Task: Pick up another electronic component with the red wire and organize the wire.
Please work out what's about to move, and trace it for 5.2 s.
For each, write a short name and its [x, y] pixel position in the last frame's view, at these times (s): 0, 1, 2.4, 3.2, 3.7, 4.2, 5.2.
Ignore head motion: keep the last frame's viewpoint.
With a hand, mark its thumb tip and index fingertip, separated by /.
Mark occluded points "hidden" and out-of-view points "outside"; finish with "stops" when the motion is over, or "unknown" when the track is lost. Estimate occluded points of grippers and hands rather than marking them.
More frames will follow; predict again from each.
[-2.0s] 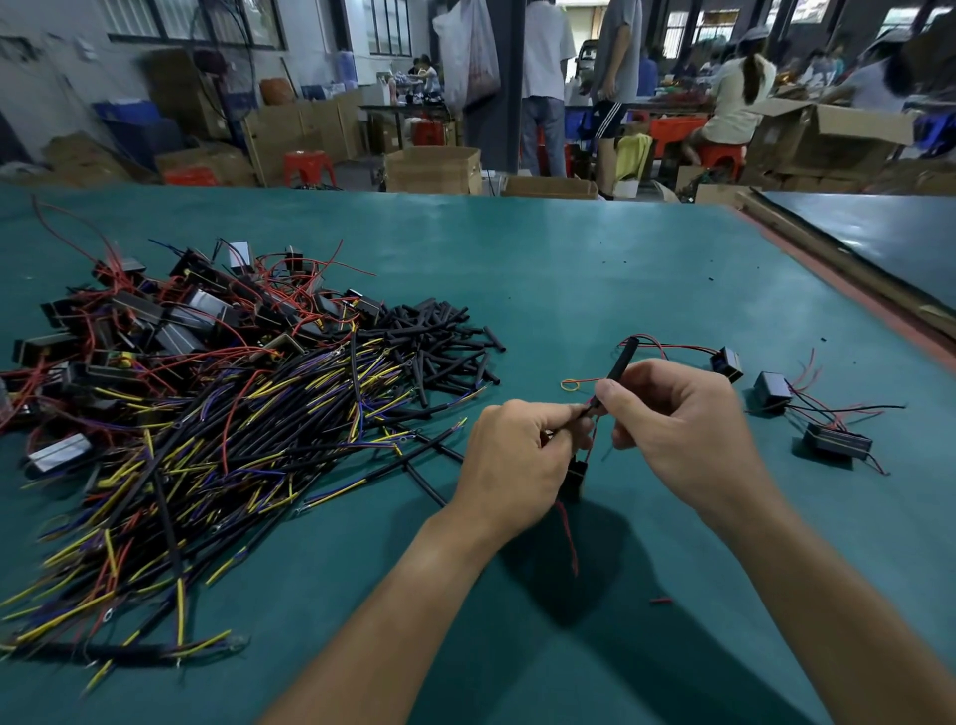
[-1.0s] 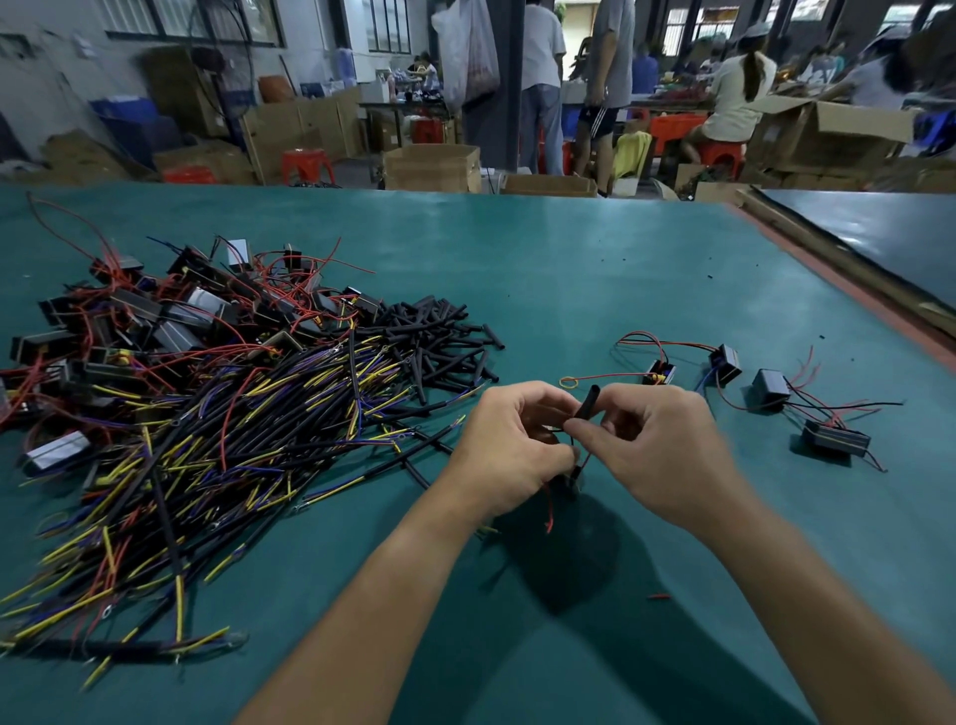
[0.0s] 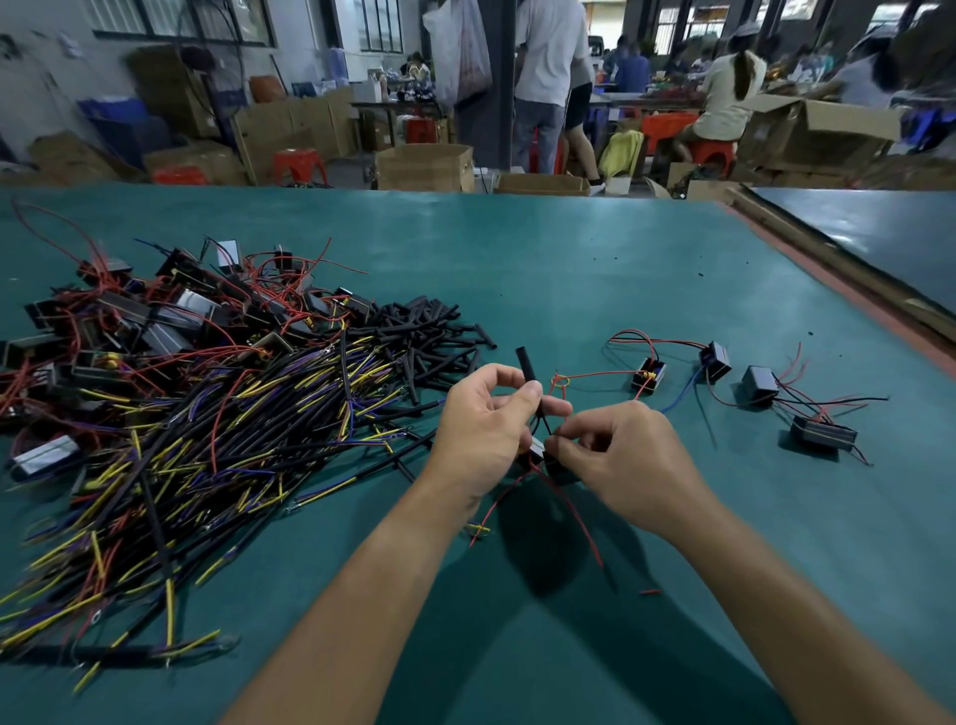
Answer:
black electronic component assembly with red wires: [550, 462] [552, 465] [556, 469] [550, 466] [560, 465] [566, 469] [582, 489]
short black heat-shrink tube: [530, 378] [533, 384] [541, 395] [548, 406] [552, 413] [557, 412] [588, 429]
left hand: [534, 383]/[527, 388] [545, 390]/[538, 393] [558, 397]/[547, 417] [566, 413]/[556, 428] [572, 419]/[566, 429] [574, 418]/[575, 434] [597, 423]/[584, 431]
right hand: [550, 438]/[558, 462] [544, 434]/[534, 437] [548, 434]/[555, 463] [551, 438]/[582, 479] [556, 446]/[579, 474] [556, 449]/[600, 475] [593, 384]/[598, 401]

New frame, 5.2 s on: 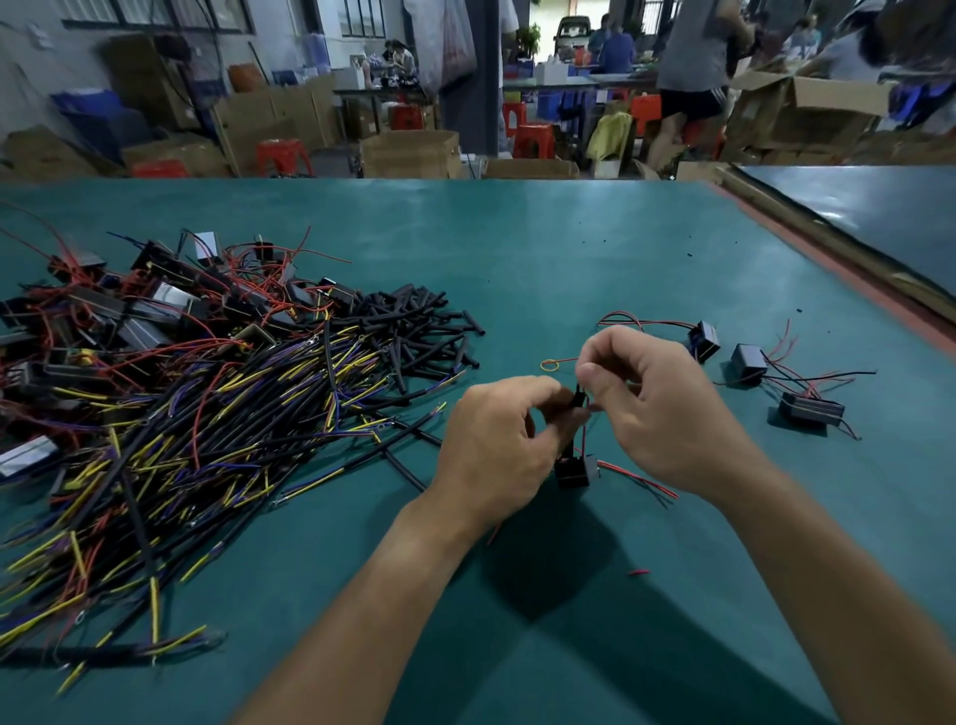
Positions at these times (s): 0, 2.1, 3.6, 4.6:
black electronic component assembly with red wires: [571, 471] [552, 480] [548, 473] [544, 476]
short black heat-shrink tube: [575, 411] [536, 419] [536, 412] [534, 409]
short black heat-shrink tube: hidden hidden [605, 344] [590, 356]
left hand: [585, 405]/[571, 414] [554, 428]/[541, 425] [573, 398]/[574, 404] [571, 397]/[574, 406]
right hand: [580, 366]/[585, 382] [433, 337]/[440, 349] [598, 339]/[595, 346] [582, 354]/[577, 351]

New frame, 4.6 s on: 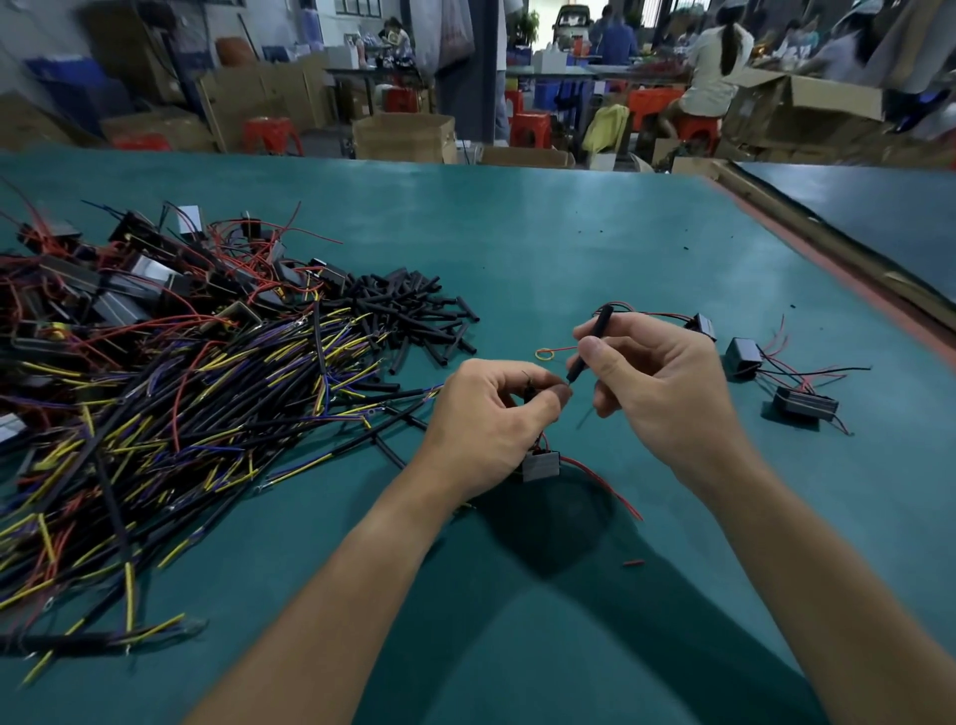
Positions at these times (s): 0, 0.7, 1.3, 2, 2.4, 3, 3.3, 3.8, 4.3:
short black heat-shrink tube: [530, 396] [533, 398] [533, 414] [533, 435] [534, 443] [533, 445] [531, 445] [534, 445] hidden
short black heat-shrink tube: [590, 342] [593, 340] [598, 350] [590, 367] [586, 383] [591, 383] [620, 330] [601, 341] [594, 355]
left hand: [569, 384]/[572, 394] [571, 391]/[571, 396] [576, 376]/[580, 381] [562, 378]/[576, 378] [583, 402]/[578, 400] [580, 398]/[582, 396] [575, 397]/[576, 391] [579, 396]/[587, 392] [583, 414]/[576, 398]
right hand: [582, 341]/[577, 337] [586, 339]/[580, 335] [589, 342]/[589, 360] [579, 357]/[578, 379] [570, 373]/[569, 399] [570, 380]/[571, 393] [606, 328]/[601, 323] [588, 341]/[581, 336] [579, 353]/[574, 352]

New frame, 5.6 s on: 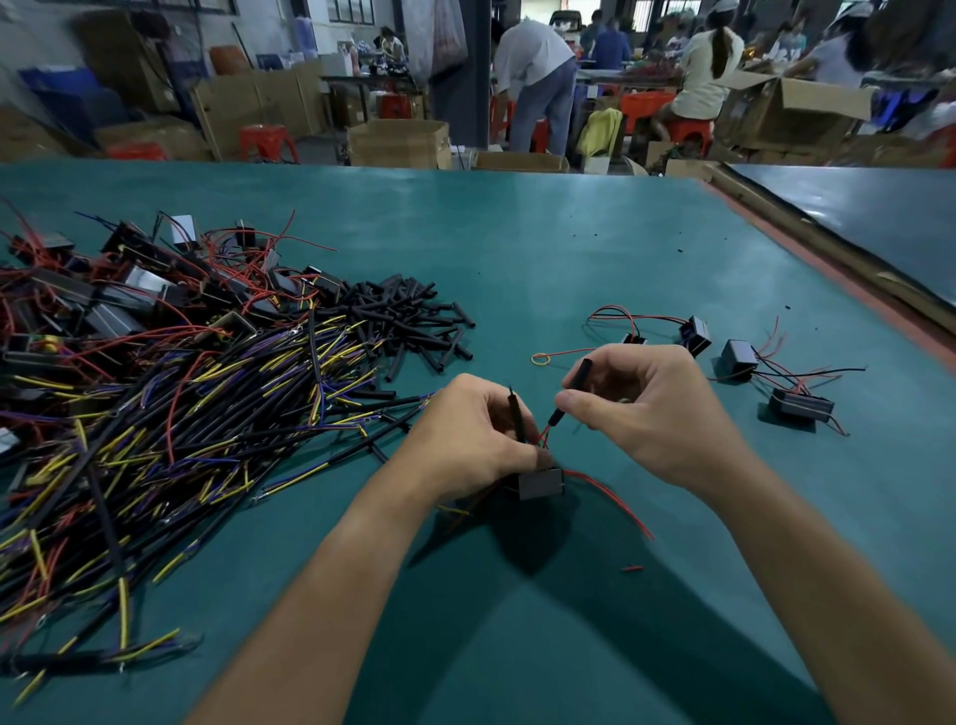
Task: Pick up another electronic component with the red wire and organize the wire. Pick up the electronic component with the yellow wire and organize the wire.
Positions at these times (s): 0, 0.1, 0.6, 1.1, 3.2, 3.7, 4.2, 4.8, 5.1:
short black heat-shrink tube: [518, 420] [523, 421] [524, 423] [523, 422] hidden hidden [525, 419] [530, 424] [537, 432]
short black heat-shrink tube: [569, 393] [564, 400] [551, 425] [556, 419] hidden hidden [546, 416] [545, 422] [555, 433]
black-sleeved cable with yellow and purple wires: hidden hidden hidden hidden hidden hidden [297, 145] [674, 278] [697, 286]
left hand: [550, 458]/[535, 446] [551, 461]/[537, 449] [555, 458]/[537, 454] [563, 442]/[540, 446] unknown
right hand: [554, 396]/[567, 400] [547, 405]/[560, 411] [545, 403]/[554, 409] [557, 387]/[564, 405] [295, 379]/[282, 374] [254, 389]/[240, 381] [340, 146]/[335, 146] [627, 331]/[624, 318] [623, 336]/[628, 320]

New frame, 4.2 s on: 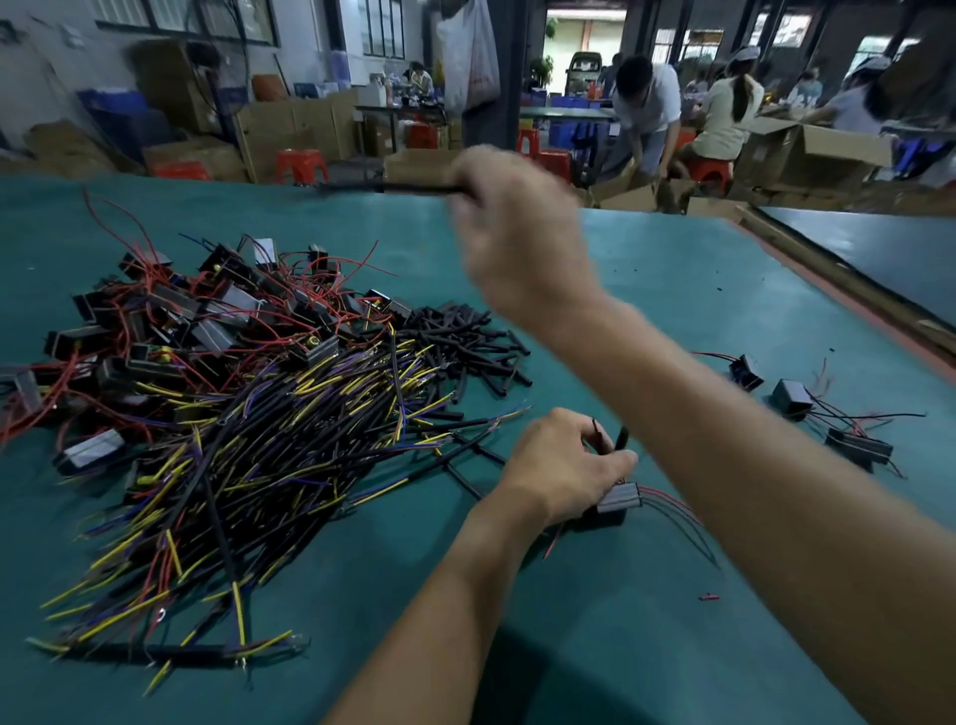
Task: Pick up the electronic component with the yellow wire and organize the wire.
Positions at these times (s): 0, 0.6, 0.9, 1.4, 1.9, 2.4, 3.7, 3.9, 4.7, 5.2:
black electronic component assembly with red wires: [614, 499] [611, 493] [622, 499] [635, 516] stops
short black heat-shrink tube: [599, 445] [610, 451] [617, 458] [627, 469] [628, 473] [617, 467] [626, 472] stops
short black heat-shrink tube: [620, 444] [624, 450] [635, 461] [650, 476] stops
black-sleeved cable with yellow and purple wires: [426, 190] [748, 320] [772, 328] [726, 340] [715, 342] [706, 342] [735, 348] [723, 354] [726, 359] [735, 349]
left hand: [636, 462]/[610, 469] [622, 424]/[611, 428] [625, 422]/[633, 435] [635, 432]/[634, 428] [640, 431]/[643, 440] [621, 421]/[627, 435] [639, 431]/[637, 430] [635, 426]/[638, 428] [641, 433]/[649, 434] [642, 433]/[649, 432]
right hand: [465, 193]/[456, 191] [699, 367]/[697, 355] [695, 372]/[702, 357] [671, 375]/[670, 386] [663, 380]/[665, 378] [657, 391]/[656, 382] [702, 358]/[689, 385] [688, 364]/[673, 388] [653, 404]/[668, 396] [665, 396]/[684, 377]

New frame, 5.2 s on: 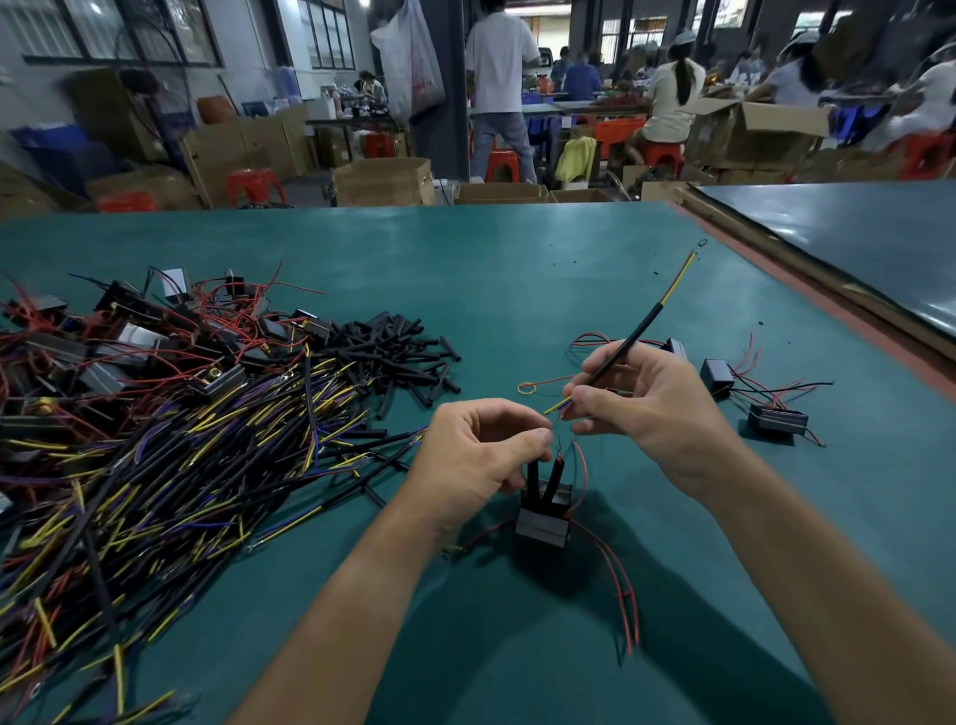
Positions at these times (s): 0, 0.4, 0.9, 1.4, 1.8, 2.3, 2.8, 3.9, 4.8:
black-sleeved cable with yellow and purple wires: [630, 339] [631, 330] [626, 331] [622, 333] [620, 333] [620, 334] [626, 333] [639, 321] [659, 327]
left hand: [548, 435]/[552, 434] [539, 448]/[534, 420] [564, 456]/[537, 426] [566, 451]/[547, 442] [560, 461]/[551, 449] [554, 451]/[550, 446] [551, 441]/[557, 439] [549, 440]/[557, 429] [556, 442]/[563, 435]
right hand: [570, 394]/[585, 373] [576, 394]/[582, 360] [568, 406]/[577, 362] [564, 407]/[573, 365] [562, 411]/[571, 367] [557, 409]/[571, 369] [560, 400]/[579, 371] [556, 394]/[572, 379] [569, 387]/[577, 382]

